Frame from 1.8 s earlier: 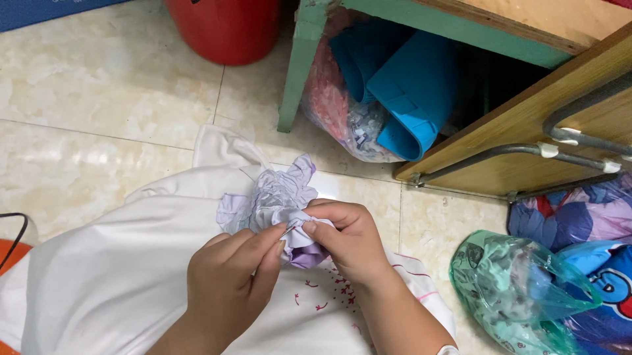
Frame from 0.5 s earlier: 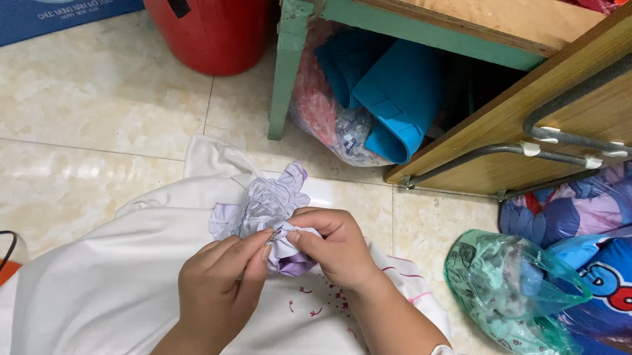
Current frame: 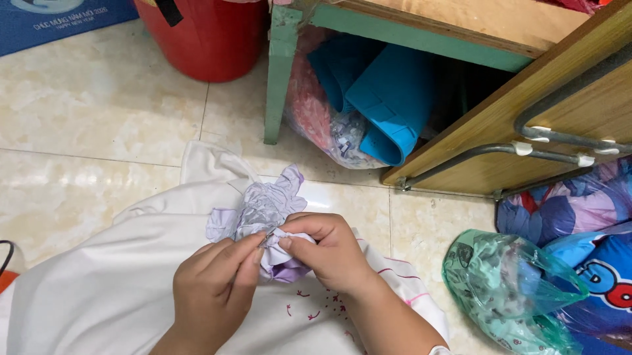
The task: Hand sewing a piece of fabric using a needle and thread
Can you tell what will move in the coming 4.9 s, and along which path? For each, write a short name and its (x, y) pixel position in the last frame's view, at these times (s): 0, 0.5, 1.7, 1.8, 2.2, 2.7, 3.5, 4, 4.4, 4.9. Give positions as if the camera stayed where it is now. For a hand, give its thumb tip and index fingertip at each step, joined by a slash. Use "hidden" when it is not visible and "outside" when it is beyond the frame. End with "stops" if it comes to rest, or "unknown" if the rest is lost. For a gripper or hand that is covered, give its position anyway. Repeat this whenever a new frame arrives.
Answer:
seam ripper with cream handle: (260, 245) (242, 253) (239, 249) (244, 254) (223, 256) (244, 256) (264, 244) (267, 242) (267, 241) (250, 256)
left hand: (256, 252)/(263, 236) (248, 253)/(253, 238) (248, 248)/(251, 232) (257, 250)/(257, 231) (237, 247)/(236, 242) (257, 250)/(253, 251) (258, 252)/(264, 237) stops
right hand: (280, 242)/(275, 238) (287, 230)/(279, 229) (281, 238)/(274, 236) (276, 244)/(269, 239) (271, 254)/(263, 249) (268, 252)/(262, 251) (289, 231)/(281, 229) (287, 232)/(279, 233) (283, 234)/(277, 235) (272, 250)/(268, 250)

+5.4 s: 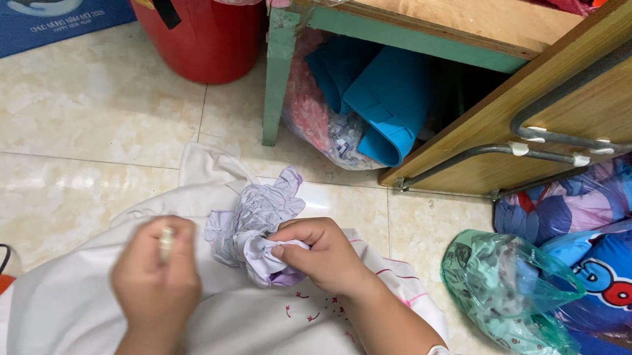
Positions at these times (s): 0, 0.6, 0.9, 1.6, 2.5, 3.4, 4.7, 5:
seam ripper with cream handle: (166, 242) (205, 240) (239, 253) (238, 253) (211, 243) (228, 247) (268, 242) (270, 240)
left hand: (185, 229)/(189, 226) (222, 232)/(225, 232) (256, 247)/(253, 241) (257, 249)/(256, 240) (233, 239)/(239, 238) (242, 241)/(242, 240) (259, 252)/(268, 233) (259, 253)/(267, 233)
right hand: (273, 249)/(265, 244) (270, 249)/(262, 244) (269, 249)/(261, 246) (266, 250)/(257, 247) (267, 250)/(261, 247) (267, 249)/(260, 248) (287, 232)/(279, 235) (287, 231)/(278, 235)

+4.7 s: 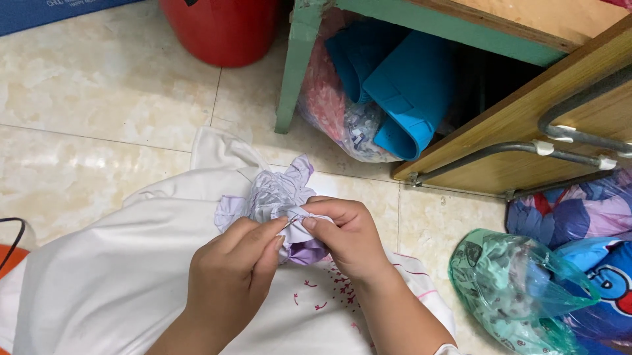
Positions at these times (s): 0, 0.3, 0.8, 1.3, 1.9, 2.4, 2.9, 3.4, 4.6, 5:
seam ripper with cream handle: (282, 229) (284, 227) (282, 227) (282, 228) (261, 219) (279, 224) (262, 235) (259, 237) (267, 240) (250, 239)
left hand: (273, 238)/(283, 219) (273, 239)/(282, 220) (270, 237)/(280, 221) (269, 236)/(281, 220) (257, 230)/(269, 216) (268, 235)/(279, 218) (266, 233)/(275, 215) (276, 233)/(274, 220) (278, 234)/(279, 224) (266, 238)/(266, 239)
right hand: (302, 220)/(293, 222) (301, 219)/(292, 222) (299, 221)/(289, 221) (298, 219)/(289, 218) (297, 221)/(290, 218) (296, 221)/(288, 218) (298, 215)/(297, 210) (287, 229)/(282, 229) (292, 230)/(285, 229) (287, 234)/(283, 234)

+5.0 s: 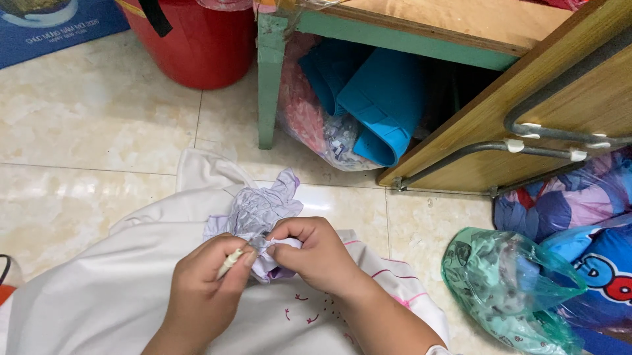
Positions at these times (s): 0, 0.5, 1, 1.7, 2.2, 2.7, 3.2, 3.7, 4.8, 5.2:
seam ripper with cream handle: (232, 258) (237, 257) (238, 255) (228, 244) (236, 257) (226, 250) (236, 258) (237, 254) (231, 252) (237, 254)
left hand: (249, 256)/(249, 257) (253, 251)/(251, 252) (252, 252)/(252, 251) (240, 247)/(245, 246) (243, 261)/(257, 253) (249, 257)/(255, 257) (258, 253)/(261, 249) (259, 252)/(256, 247) (249, 249)/(247, 254) (254, 250)/(252, 249)

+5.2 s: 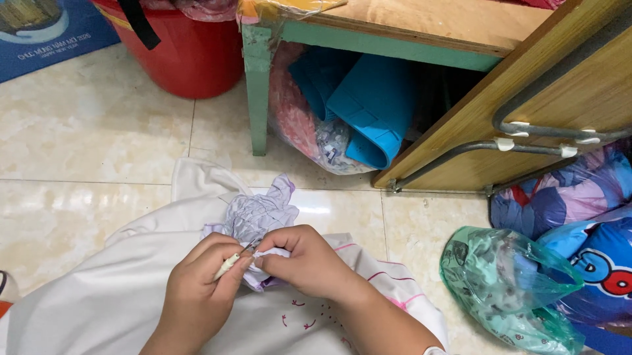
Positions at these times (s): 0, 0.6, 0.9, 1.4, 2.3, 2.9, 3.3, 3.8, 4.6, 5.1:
seam ripper with cream handle: (230, 262) (232, 262) (235, 259) (236, 261) (217, 255) (214, 257) (232, 260) (232, 265) (194, 271) (223, 263)
left hand: (246, 258)/(245, 257) (246, 259)/(244, 254) (240, 256)/(238, 251) (243, 259)/(242, 253) (234, 257)/(232, 239) (233, 252)/(235, 242) (242, 256)/(240, 251) (249, 262)/(242, 268) (222, 268)/(212, 281) (248, 259)/(247, 257)
right hand: (257, 259)/(254, 262) (254, 259)/(253, 261) (257, 258)/(257, 262) (254, 257)/(254, 261) (257, 257)/(256, 260) (258, 255)/(254, 258) (254, 258)/(249, 261) (262, 257)/(253, 261) (270, 243)/(263, 247) (257, 256)/(250, 259)

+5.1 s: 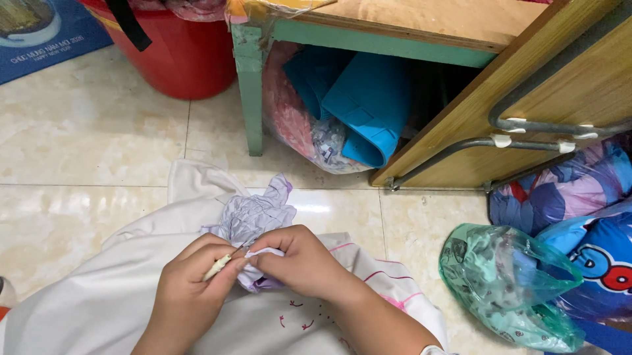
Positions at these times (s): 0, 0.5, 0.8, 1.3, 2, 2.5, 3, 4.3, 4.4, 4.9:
seam ripper with cream handle: (219, 265) (211, 261) (217, 262) (193, 255) (217, 248) (216, 251) (234, 261) (239, 266) (248, 273) (258, 270)
left hand: (244, 260)/(243, 259) (235, 258)/(235, 249) (235, 258)/(233, 266) (213, 249)/(215, 255) (242, 247)/(239, 250) (236, 247)/(240, 249) (243, 254)/(242, 246) (254, 267)/(246, 268) (253, 272)/(251, 268) (243, 277)/(253, 262)
right hand: (253, 257)/(247, 261) (253, 255)/(248, 258) (250, 258)/(246, 262) (253, 257)/(250, 261) (267, 243)/(264, 241) (260, 251)/(260, 246) (266, 244)/(258, 236) (265, 247)/(267, 260) (259, 251)/(273, 265) (254, 246)/(258, 252)

